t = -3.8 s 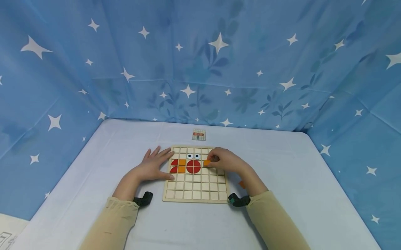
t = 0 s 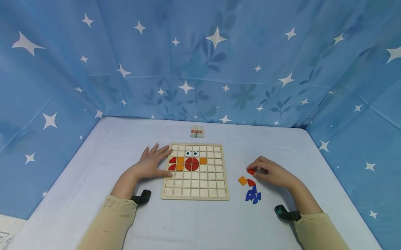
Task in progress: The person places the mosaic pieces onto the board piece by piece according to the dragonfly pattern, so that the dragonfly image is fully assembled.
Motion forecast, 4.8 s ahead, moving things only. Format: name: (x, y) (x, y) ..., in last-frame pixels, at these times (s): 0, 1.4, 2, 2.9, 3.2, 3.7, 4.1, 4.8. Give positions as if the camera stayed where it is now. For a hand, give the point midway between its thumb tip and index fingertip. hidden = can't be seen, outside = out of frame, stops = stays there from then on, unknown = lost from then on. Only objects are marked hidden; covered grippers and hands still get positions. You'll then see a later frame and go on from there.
red quarter-circle tile: (251, 171) (245, 164) (222, 158) (210, 160) stops
right hand: (254, 173) (248, 166) (223, 160) (211, 162) (211, 162) (211, 161) (222, 160) (248, 175)

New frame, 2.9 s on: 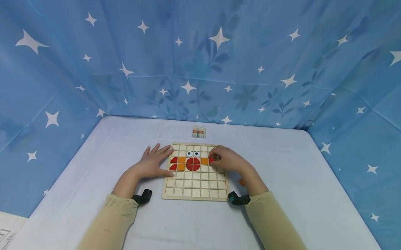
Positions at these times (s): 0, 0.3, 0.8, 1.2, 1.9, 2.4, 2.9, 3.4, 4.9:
orange square tile: (242, 182) (242, 182) (242, 182) (242, 182) (242, 182) (243, 181) (242, 180) (242, 176) (211, 166)
right hand: (213, 162) (212, 162) (212, 161) (223, 160) (250, 176) (248, 182) (247, 182) (247, 178) (216, 168)

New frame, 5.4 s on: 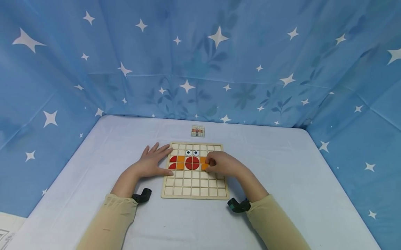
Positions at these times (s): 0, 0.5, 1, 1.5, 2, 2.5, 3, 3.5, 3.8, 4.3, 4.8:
red quarter-circle tile: (251, 182) (251, 182) (251, 182) (251, 182) (251, 182) (251, 181) (248, 176) (248, 176) (246, 174) (236, 166) (222, 164)
right hand: (209, 168) (208, 168) (209, 168) (227, 166) (250, 174) (252, 182) (251, 178) (251, 178) (250, 177) (239, 169) (224, 167)

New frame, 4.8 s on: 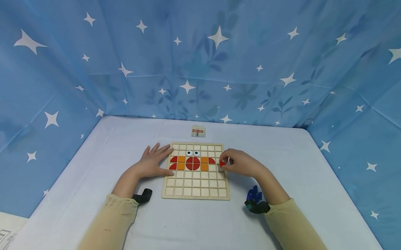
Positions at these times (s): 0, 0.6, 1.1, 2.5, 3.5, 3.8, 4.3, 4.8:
red quarter-circle tile: (222, 164) (213, 166) stops
blue semicircle tile: (260, 195) (260, 195) (260, 195) (260, 195) (251, 180) (251, 180) (250, 180) (248, 178)
right hand: (224, 167) (214, 168) (213, 168) (250, 181) (255, 178) (253, 182) (254, 182) (251, 180)

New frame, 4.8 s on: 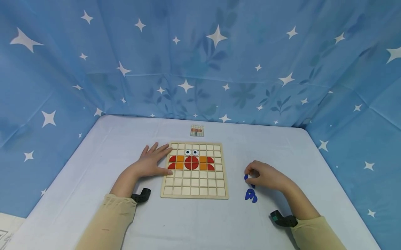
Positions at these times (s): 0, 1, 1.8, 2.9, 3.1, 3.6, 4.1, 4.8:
blue semicircle tile: (246, 177) (200, 168) (189, 173) stops
right hand: (250, 179) (204, 170) (191, 176) (191, 176) (191, 176) (208, 172) (242, 178) (250, 191)

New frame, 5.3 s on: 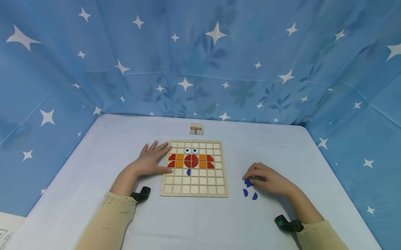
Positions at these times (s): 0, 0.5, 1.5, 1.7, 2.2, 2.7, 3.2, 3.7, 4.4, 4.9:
blue semicircle tile: (247, 181) (246, 180) (245, 178) (246, 176) (246, 176) (246, 175) (238, 163) (215, 160) (195, 167) (193, 170)
right hand: (251, 181) (248, 181) (247, 179) (247, 178) (248, 177) (248, 177) (240, 165) (217, 163) (196, 170) (194, 173)

